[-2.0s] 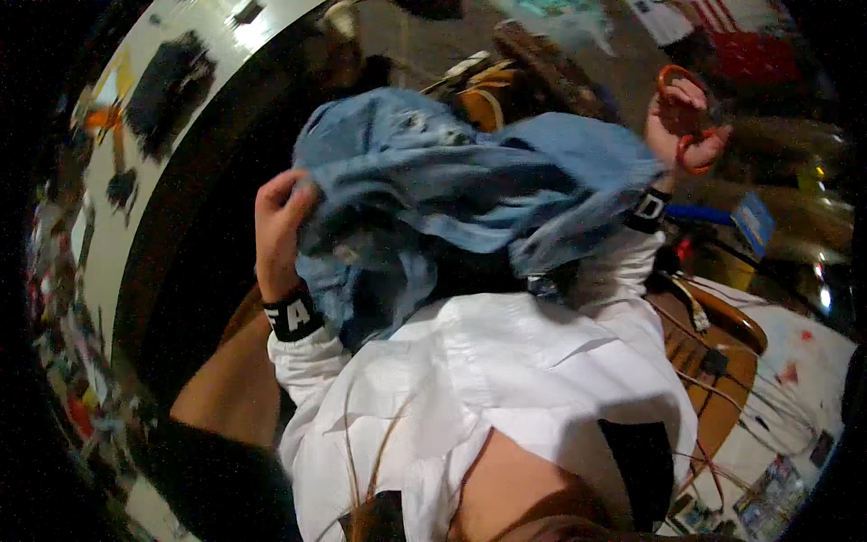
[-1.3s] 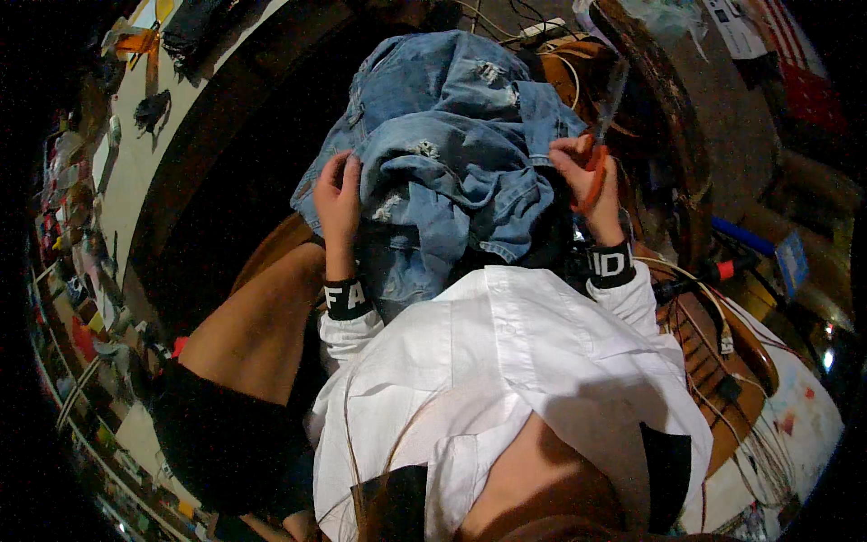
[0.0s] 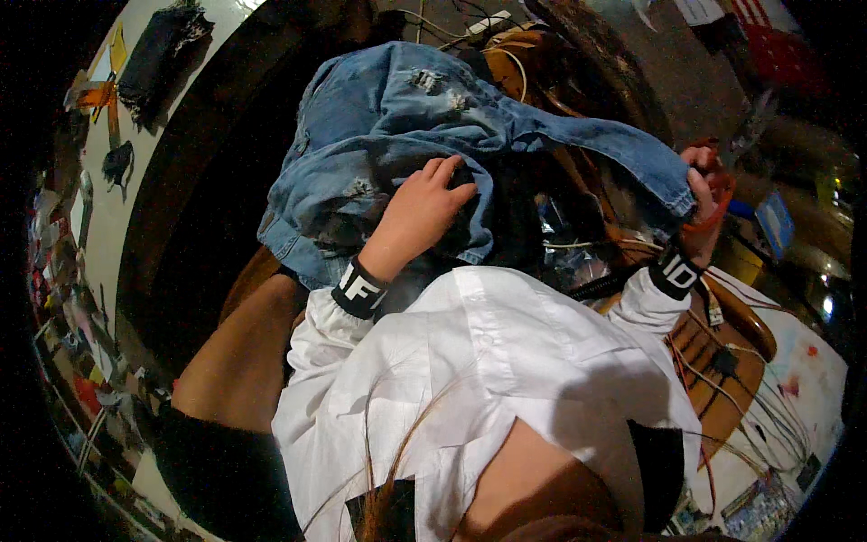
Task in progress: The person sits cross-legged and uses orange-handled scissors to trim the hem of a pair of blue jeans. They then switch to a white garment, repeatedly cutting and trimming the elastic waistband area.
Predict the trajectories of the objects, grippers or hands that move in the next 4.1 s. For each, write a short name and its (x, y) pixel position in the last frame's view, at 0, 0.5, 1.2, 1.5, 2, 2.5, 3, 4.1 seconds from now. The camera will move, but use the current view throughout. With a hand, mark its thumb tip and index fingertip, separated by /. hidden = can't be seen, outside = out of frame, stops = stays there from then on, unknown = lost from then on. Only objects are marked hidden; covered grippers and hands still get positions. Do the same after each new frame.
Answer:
blue ripped jeans: (400, 135) (434, 138) (409, 142) (404, 139) (390, 143) (486, 114) (513, 144) (95, 189)
orange-handled scissors: (725, 165) (725, 139) (665, 132) (634, 148) (586, 153) (853, 264) hidden hidden
left hand: (448, 208)/(473, 186) (592, 186)/(582, 173) (559, 189)/(571, 174) (556, 145)/(564, 155) (550, 134)/(559, 142) (520, 259)/(539, 233) (426, 204)/(424, 169) unknown
right hand: (690, 173)/(697, 156) (698, 149)/(694, 129) (644, 131)/(638, 126) (602, 167)/(609, 144) (546, 176)/(594, 137) (796, 175)/(806, 173) (808, 178)/(814, 178) (482, 121)/(486, 105)

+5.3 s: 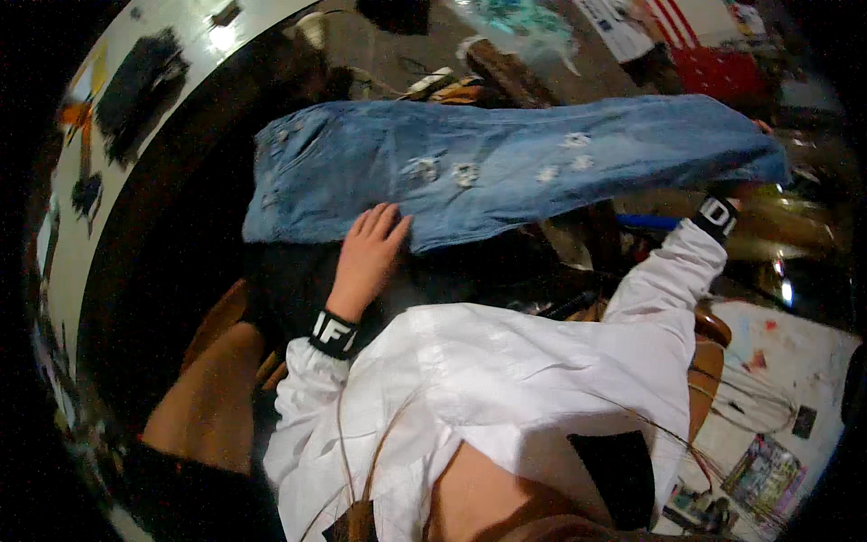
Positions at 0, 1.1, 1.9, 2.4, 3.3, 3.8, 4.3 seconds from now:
blue ripped jeans: (494, 169) (531, 132) (351, 144) (366, 153) (455, 166) (459, 174) (449, 169)
orange-handled scissors: hidden (698, 57) (465, 165) (508, 125) (697, 193) (666, 202) (646, 183)
left hand: (389, 249)/(407, 215) (533, 153)/(521, 72) (346, 153)/(350, 136) (368, 115)/(373, 101) (364, 103)/(350, 81) (363, 103)/(334, 90) (347, 101)/(322, 87)
right hand: (739, 129)/(732, 122) (693, 66)/(703, 62) (434, 161)/(436, 165) (463, 139)/(478, 129) (676, 161)/(679, 157) (656, 167)/(655, 160) (615, 167)/(628, 166)

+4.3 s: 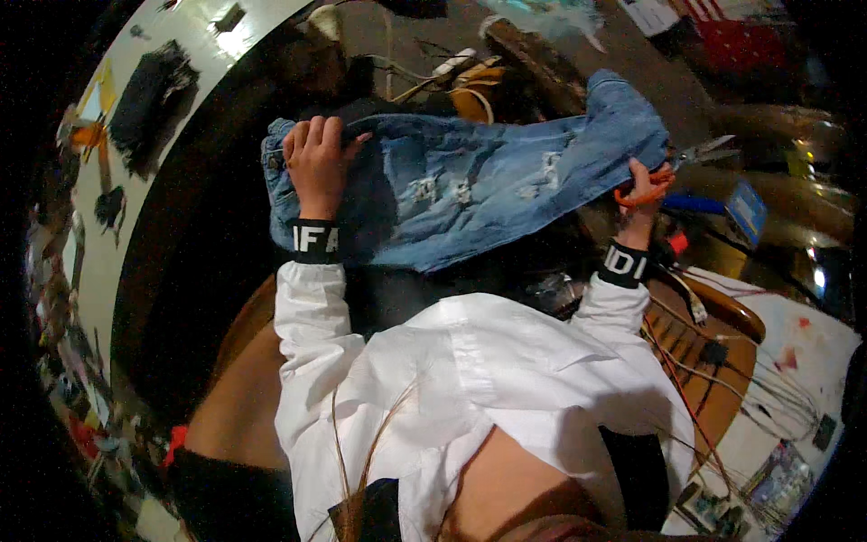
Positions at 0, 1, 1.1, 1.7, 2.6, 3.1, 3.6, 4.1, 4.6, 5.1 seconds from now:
blue ripped jeans: (467, 183) (376, 186) (376, 185) (373, 185) (379, 183) (380, 181) (380, 182) (383, 187) (392, 188) (382, 193)
orange-handled scissors: (664, 173) (417, 199) (422, 196) (408, 173) (432, 169) (433, 167) (435, 170) (431, 177) (522, 158) (523, 173)
left hand: (365, 133)/(339, 125) (332, 185)/(330, 174) (331, 186)/(328, 174) (331, 211)/(331, 191) (340, 182)/(339, 171) (339, 184)/(338, 172) (338, 186)/(327, 169) (296, 237)/(306, 223) (296, 245)/(310, 226) (287, 223)/(294, 206)
right hand: (631, 160)/(646, 156) (415, 218)/(423, 198) (416, 217)/(422, 198) (401, 199)/(405, 185) (418, 196)/(423, 182) (420, 195)/(425, 184) (422, 197)/(426, 187) (419, 196)/(421, 193) (518, 174)/(528, 165) (519, 180)/(527, 166)

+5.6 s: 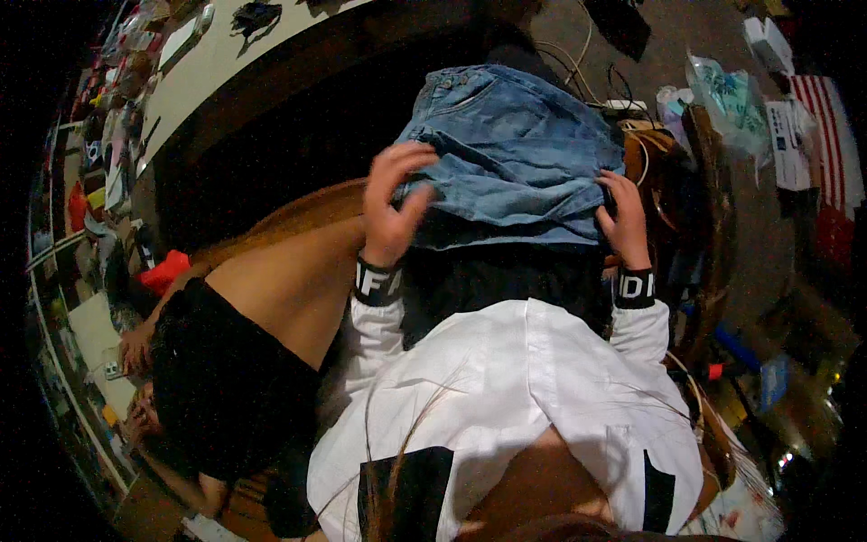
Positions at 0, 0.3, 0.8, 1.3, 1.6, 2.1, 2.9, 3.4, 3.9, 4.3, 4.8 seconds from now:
blue ripped jeans: (508, 160) (500, 161) (504, 166) (486, 163) (486, 163) (497, 172) (601, 194) (605, 187) (585, 185) (548, 176) (525, 167)
left hand: (435, 191)/(431, 156) (429, 218)/(433, 193) (390, 160)/(363, 131) (409, 216)/(385, 196) (414, 231)/(392, 212) (406, 257)/(395, 226) (471, 246)/(495, 197) (374, 193)/(366, 179) (386, 126)/(386, 113) (314, 132)/(345, 109) (277, 131)/(303, 104)
right hand: (602, 209)/(603, 181) (600, 215)/(606, 190) (622, 168)/(639, 162) (499, 242)/(498, 218) (502, 239)/(502, 223) (474, 273)/(476, 226) (789, 320)/(807, 318) (811, 353)/(819, 354) (811, 329)/(821, 332) (806, 349)/(815, 358) (837, 323)/(852, 318)

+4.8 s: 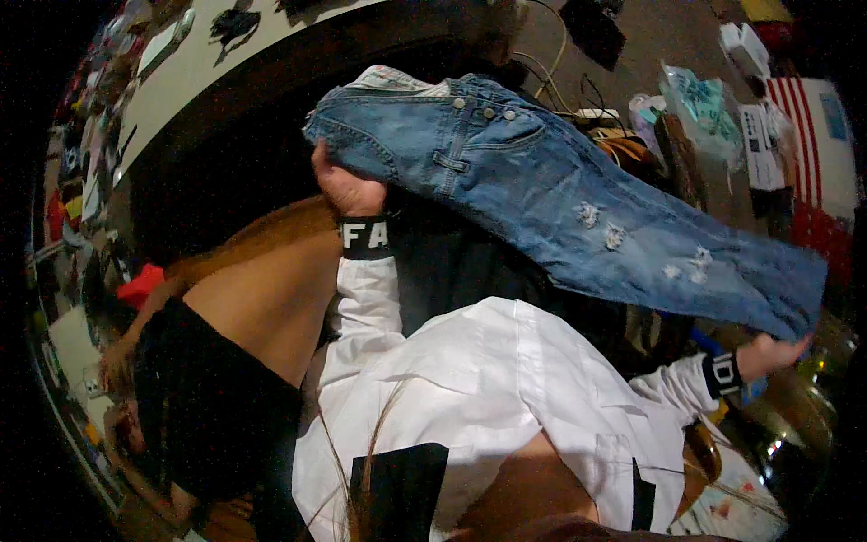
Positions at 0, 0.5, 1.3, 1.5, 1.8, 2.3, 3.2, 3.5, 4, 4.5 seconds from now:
blue ripped jeans: (555, 196) (485, 160) (541, 177) (544, 177) (542, 180) (525, 176) (526, 185) (494, 175) (496, 174) (548, 177)
left hand: (323, 138)/(342, 113) (306, 135)/(326, 108) (504, 220)/(541, 193) (505, 219)/(537, 194) (490, 213)/(500, 177) (459, 179)/(433, 146) (442, 199)/(447, 165) (372, 175)/(383, 141) (416, 208)/(394, 152) (538, 219)/(534, 166)
right hand: (791, 314)/(807, 311) (518, 220)/(527, 175) (503, 240)/(501, 227) (507, 256)/(513, 239) (575, 238)/(566, 236) (581, 163)/(585, 143) (510, 236)/(557, 195) (510, 238)/(527, 189) (466, 184)/(489, 147) (543, 198)/(532, 159)

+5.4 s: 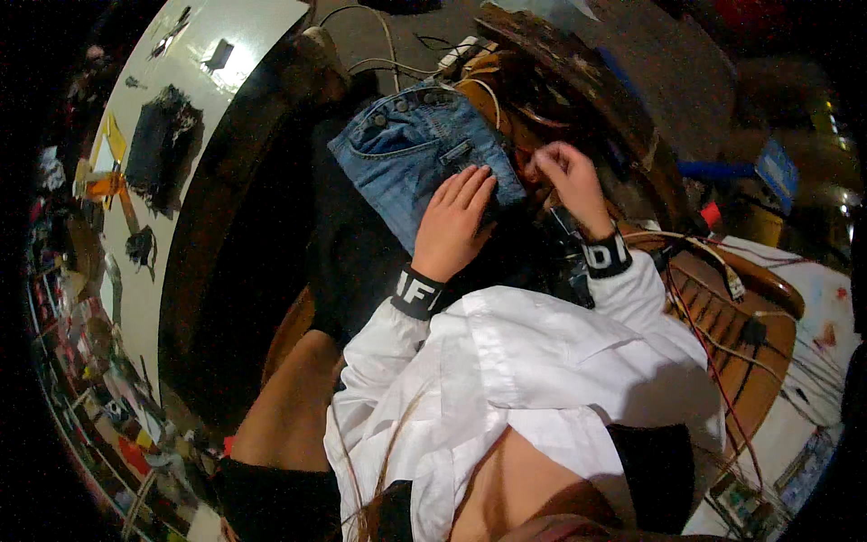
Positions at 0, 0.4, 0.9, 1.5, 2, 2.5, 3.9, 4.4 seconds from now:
blue ripped jeans: (420, 156) (421, 162) (425, 173) (623, 128) (586, 201) (579, 180) stops
orange-handled scissors: (522, 160) (522, 160) (522, 160) (522, 160) (522, 160) (522, 160) (658, 18) (553, 25)
left hand: (489, 222)/(495, 178) (477, 229)/(486, 200) (378, 213)/(351, 195) (446, 177)/(451, 161) (431, 187)/(442, 176) (428, 186)/(438, 176) (410, 79)/(417, 71) (523, 10)/(519, 10)
right hand: (536, 158)/(533, 160) (471, 151)/(463, 157) (463, 154)/(465, 139) (656, 155)/(663, 127) (626, 203)/(638, 192) (535, 173)/(536, 164) outside/(638, 6) (561, 22)/(576, 10)

